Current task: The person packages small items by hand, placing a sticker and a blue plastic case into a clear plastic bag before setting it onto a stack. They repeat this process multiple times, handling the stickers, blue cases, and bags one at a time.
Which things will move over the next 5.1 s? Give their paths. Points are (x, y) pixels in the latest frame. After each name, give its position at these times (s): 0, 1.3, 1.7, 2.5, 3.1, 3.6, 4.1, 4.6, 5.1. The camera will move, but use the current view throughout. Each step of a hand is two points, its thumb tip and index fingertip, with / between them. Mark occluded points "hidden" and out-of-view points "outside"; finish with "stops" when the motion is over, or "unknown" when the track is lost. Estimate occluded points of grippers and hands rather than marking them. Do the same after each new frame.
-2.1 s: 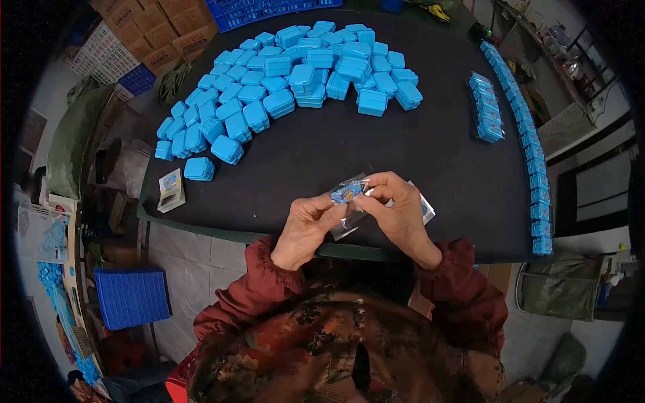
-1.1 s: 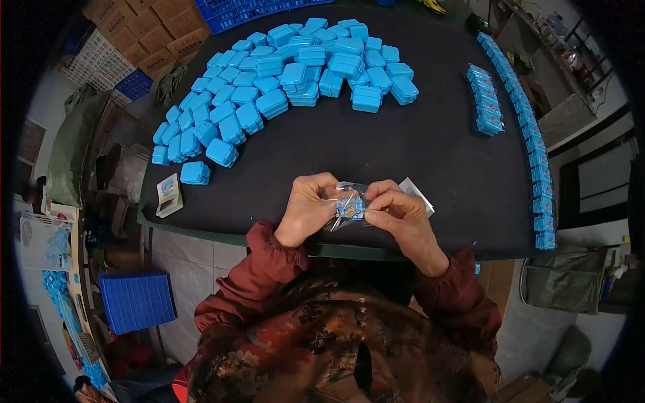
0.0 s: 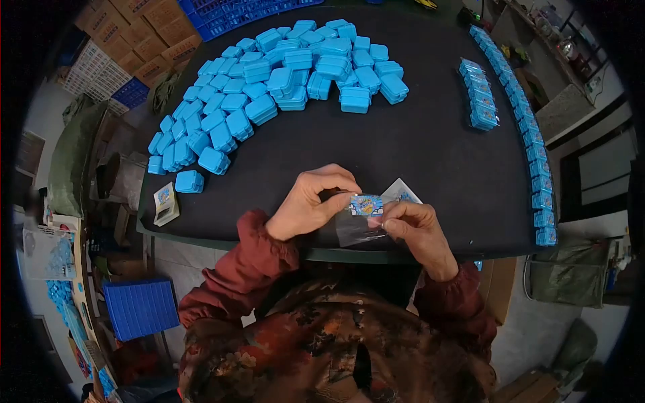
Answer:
clear plastic bag with cartoon label: (364, 215) (407, 175) (390, 179) (387, 193) (385, 195) (386, 194) (381, 175) (380, 183) (369, 199)
blue plastic case: (354, 99) (362, 143) (340, 172) (345, 195) (343, 194) (348, 199) (350, 189) (371, 194) (368, 198)
left hand: (350, 202)/(360, 194) (361, 158)/(363, 126) (345, 198)/(342, 154) (343, 214)/(353, 178) (342, 211)/(352, 176) (346, 215)/(357, 182) (354, 208)/(359, 170) (360, 220)/(358, 171) (360, 221)/(374, 164)
right hand: (388, 222)/(382, 226) (438, 187)/(432, 197) (419, 187)/(413, 198) (415, 195)/(409, 208) (409, 197)/(403, 208) (413, 192)/(406, 196) (397, 193)/(413, 165) (372, 198)/(386, 165) (350, 224)/(349, 197)

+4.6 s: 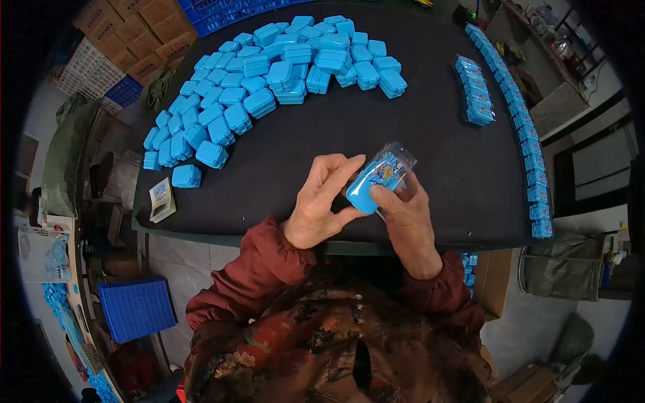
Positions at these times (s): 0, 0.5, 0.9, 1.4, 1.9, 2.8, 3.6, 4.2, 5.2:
clear plastic bag with cartoon label: (383, 174) (372, 190) (366, 200) (368, 193) (375, 194) (475, 139) (476, 130) (476, 126) (485, 126)
blue plastic case: (374, 184) (371, 188) (366, 201) (366, 193) (374, 195) (473, 139) (475, 131) (475, 127) (484, 126)
left hand: (363, 211)/(363, 161) (364, 211)/(378, 154) (368, 228)/(374, 175) (367, 225)/(370, 171) (375, 200)/(374, 167) (378, 195)/(362, 155) (355, 182)/(354, 165) (354, 179)/(354, 167) (401, 59)/(415, 44)
right hand: (377, 188)/(388, 156) (355, 214)/(352, 188) (379, 195)/(375, 175) (373, 215)/(410, 153) (373, 216)/(391, 160) (463, 147)/(500, 122) (483, 146)/(487, 142) (484, 144)/(493, 136) (471, 130)/(511, 124)

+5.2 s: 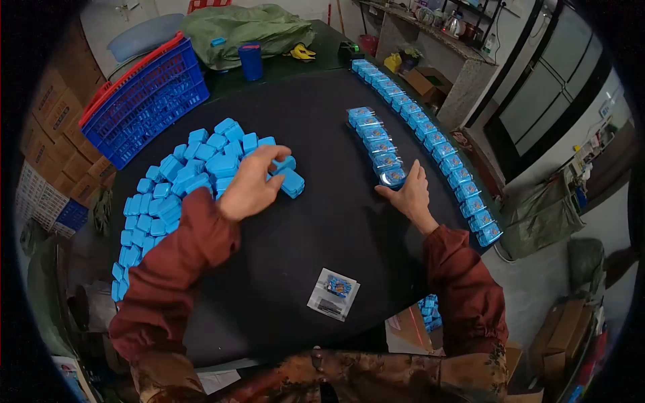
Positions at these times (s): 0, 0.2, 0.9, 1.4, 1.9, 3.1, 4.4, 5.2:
clear plastic bag with cartoon label: (393, 176) (391, 177) (387, 170) (394, 173) (393, 179) (398, 79) (396, 86) (393, 87)
blue plastic case: (392, 177) (390, 178) (386, 170) (394, 174) (393, 180) (398, 79) (396, 87) (394, 88)
short row of bagged blue cases: (375, 138) (375, 138) (371, 136) (369, 140) (371, 144) (382, 59) (373, 65) (372, 70)
left hand: (280, 178)/(288, 154) (308, 137)/(313, 123) (363, 119)/(356, 114) (360, 123)/(353, 115) (363, 127)/(355, 119) (376, 45)/(371, 44) (369, 68)/(368, 80) (318, 33)/(313, 47)
right hand: (379, 190)/(419, 161) (371, 187)/(411, 159) (381, 180)/(410, 153) (385, 176)/(407, 155) (384, 182)/(407, 161) (392, 76)/(407, 70) (405, 57)/(392, 72) (419, 58)/(413, 65)

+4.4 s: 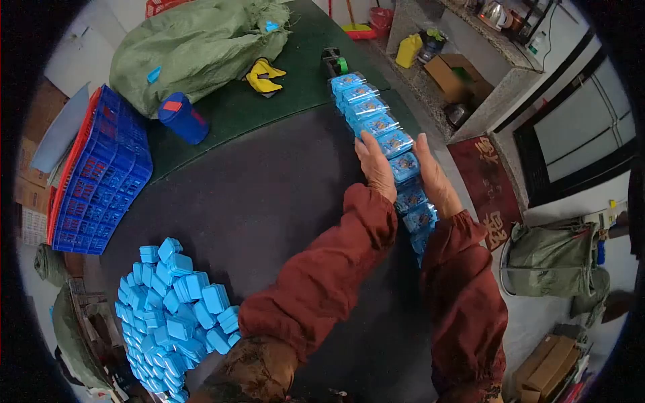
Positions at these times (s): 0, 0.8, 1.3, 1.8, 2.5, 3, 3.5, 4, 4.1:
left hand: (358, 133)/(362, 133) (165, 300)/(192, 238) (139, 374)/(126, 352) outside outside outside outside outside outside
right hand: (429, 130)/(401, 138) (435, 305)/(429, 253) outside/(299, 399) outside outside outside outside outside outside

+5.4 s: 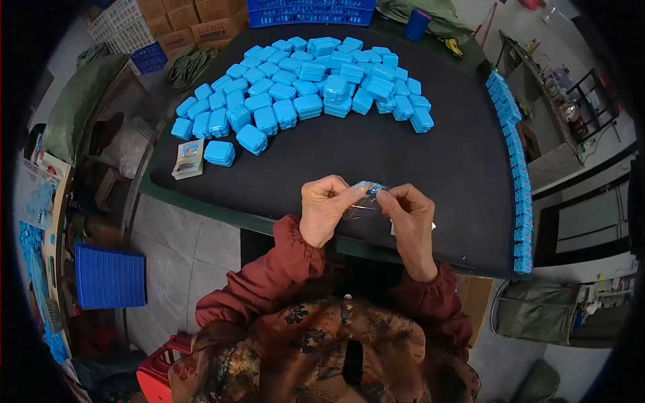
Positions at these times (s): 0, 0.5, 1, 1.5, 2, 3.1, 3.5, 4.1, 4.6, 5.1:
clear plastic bag with cartoon label: (366, 197) (339, 206) (338, 216) (354, 188) (333, 198) (340, 202) (342, 205) (344, 210) (342, 211) (336, 175)
blue plastic case: (219, 153) (219, 153) (219, 153) (222, 156) (288, 191) (299, 206) (302, 209) (308, 211) (313, 216) (326, 190)
left hand: (358, 187)/(358, 196) (322, 196)/(331, 194) (332, 204)/(336, 200) (218, 170)/(226, 142) (294, 212)/(287, 172) (300, 221)/(301, 192) (302, 225)/(304, 197) (310, 227)/(311, 200) (314, 227)/(321, 194) (328, 207)/(321, 170)
right hand: (378, 198)/(382, 200) (362, 211)/(365, 217) (351, 218)/(345, 214) (376, 191)/(364, 192) (357, 198)/(346, 202) (364, 197)/(355, 208) (369, 200)/(360, 211) (361, 207)/(351, 207) (352, 213)/(343, 217) (352, 197)/(380, 162)

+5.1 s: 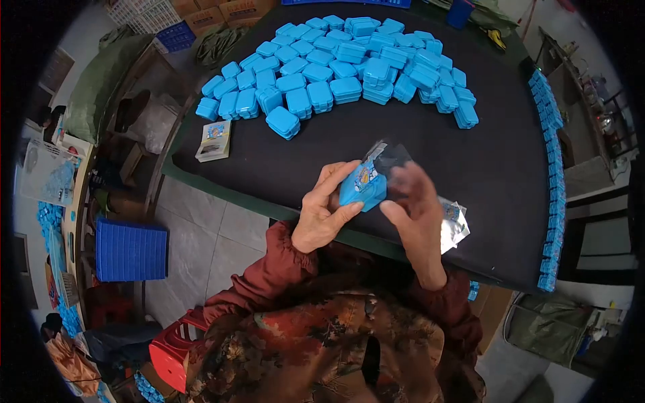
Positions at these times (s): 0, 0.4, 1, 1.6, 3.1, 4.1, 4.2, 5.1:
clear plastic bag with cartoon label: (375, 171) (369, 168) (370, 171) (374, 183) (424, 213) (433, 215) (429, 216) (428, 219)
blue plastic case: (363, 187) (368, 175) (368, 177) (371, 186) (421, 216) (430, 219) (426, 220) (425, 222)
left hand: (363, 207)/(359, 166) (366, 194)/(370, 156) (366, 198)/(363, 164) (373, 204)/(372, 170) (411, 192)/(423, 192) (393, 231)/(398, 229) stops
right hand: (392, 200)/(425, 163) (371, 194)/(376, 170) (353, 201)/(397, 157) (357, 209)/(382, 167) (405, 228)/(457, 194) (412, 240)/(464, 201) (409, 242)/(460, 204) (415, 239)/(464, 203)

